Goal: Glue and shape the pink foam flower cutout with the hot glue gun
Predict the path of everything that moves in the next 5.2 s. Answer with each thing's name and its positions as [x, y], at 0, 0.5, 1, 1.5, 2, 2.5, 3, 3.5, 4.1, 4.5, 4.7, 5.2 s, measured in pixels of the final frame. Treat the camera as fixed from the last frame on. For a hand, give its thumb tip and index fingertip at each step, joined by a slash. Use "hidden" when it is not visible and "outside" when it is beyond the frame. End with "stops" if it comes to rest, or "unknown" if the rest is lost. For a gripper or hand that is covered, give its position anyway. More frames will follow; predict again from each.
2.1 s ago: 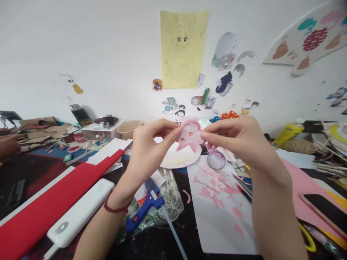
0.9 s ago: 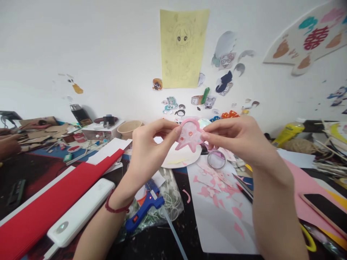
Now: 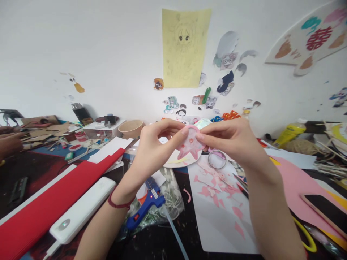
pink foam flower cutout: [191, 143] [189, 143] [190, 144] [198, 137] [199, 136] [196, 140] [191, 136] [192, 136] [192, 136] [191, 140] [189, 145] [186, 145]
left hand: [191, 130]/[190, 131] [189, 128]/[188, 131] [191, 131]/[189, 133] [196, 143]/[190, 151] [197, 146]/[192, 152] [192, 133]/[190, 141] [186, 130]/[184, 137] [190, 130]/[186, 137] [191, 131]/[188, 136] [194, 130]/[191, 131] [193, 129]/[190, 132] [188, 129]/[185, 133]
right hand: [195, 140]/[196, 143] [192, 143]/[195, 143] [192, 135]/[192, 139] [202, 128]/[202, 133] [204, 125]/[204, 129] [199, 130]/[198, 135] [198, 140]/[201, 137] [198, 138]/[203, 139] [200, 136]/[204, 141] [200, 137]/[202, 143] [197, 141]/[198, 148] [192, 144]/[195, 147]

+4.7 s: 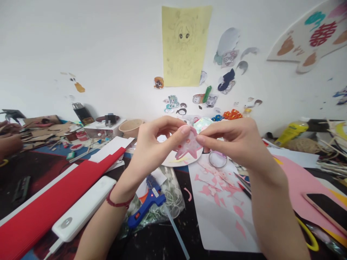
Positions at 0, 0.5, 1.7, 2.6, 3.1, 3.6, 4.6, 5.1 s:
pink foam flower cutout: [190, 144] [186, 143] [189, 146] [197, 136] [198, 134] [195, 131] [199, 131] [199, 131]
left hand: [193, 128]/[190, 131] [188, 128]/[186, 132] [190, 128]/[190, 134] [198, 149]/[194, 149] [198, 151]/[193, 151] [204, 149]/[196, 152] [196, 143]/[192, 147] [191, 142]/[189, 148]
right hand: [197, 140]/[199, 146] [192, 143]/[196, 146] [191, 135]/[193, 142] [201, 129]/[204, 134] [204, 125]/[205, 130] [204, 124]/[204, 129] [205, 122]/[206, 126] [206, 122]/[207, 126]

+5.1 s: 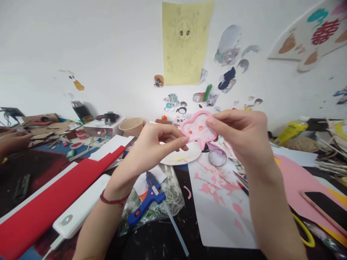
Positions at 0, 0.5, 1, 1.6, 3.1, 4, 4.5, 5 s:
pink foam flower cutout: [199, 129] [200, 142] [204, 131] [205, 131] [205, 130] [208, 129] [214, 126] [213, 127]
left hand: [190, 140]/[189, 146] [188, 150]/[184, 158] [187, 134]/[185, 139] [185, 132]/[185, 138] [186, 131]/[186, 133] [180, 126]/[188, 119] [179, 130]/[197, 116] [184, 131]/[199, 125]
right hand: [206, 120]/[206, 124] [189, 155]/[198, 158] [187, 141]/[198, 147] [185, 139]/[190, 138] [186, 130]/[190, 136] [190, 126]/[193, 133] [196, 121]/[199, 127] [195, 121]/[196, 125]

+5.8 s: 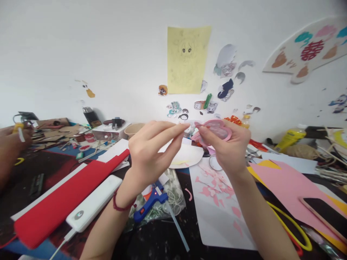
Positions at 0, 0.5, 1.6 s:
pink foam flower cutout: [214, 131] [197, 167] [176, 179]
blue hot glue gun: [153, 199] [153, 195] [136, 198]
left hand: [179, 133]/[194, 129] [150, 199]/[144, 189] [133, 210]/[134, 195]
right hand: [197, 127]/[200, 127] [183, 168]/[185, 168] [167, 179]/[168, 181]

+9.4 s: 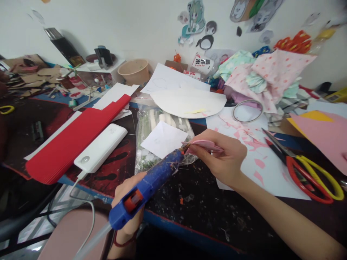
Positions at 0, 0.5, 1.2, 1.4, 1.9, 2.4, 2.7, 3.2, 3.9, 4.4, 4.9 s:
pink foam flower cutout: [205, 145] [209, 140] [216, 139] [215, 142] [216, 146] [216, 146] [215, 146] [214, 148] [214, 148] [212, 149] [214, 146]
blue hot glue gun: hidden [152, 167] [178, 158] stops
right hand: [189, 146]/[189, 149] [193, 140]/[194, 141] [198, 138]/[198, 139] [196, 144]/[198, 144] [195, 148]/[199, 150] [196, 147]/[198, 152] [194, 148]/[198, 152] [194, 150]/[199, 151] [194, 146]/[197, 153] [191, 151]/[196, 151] [196, 144]/[199, 145]

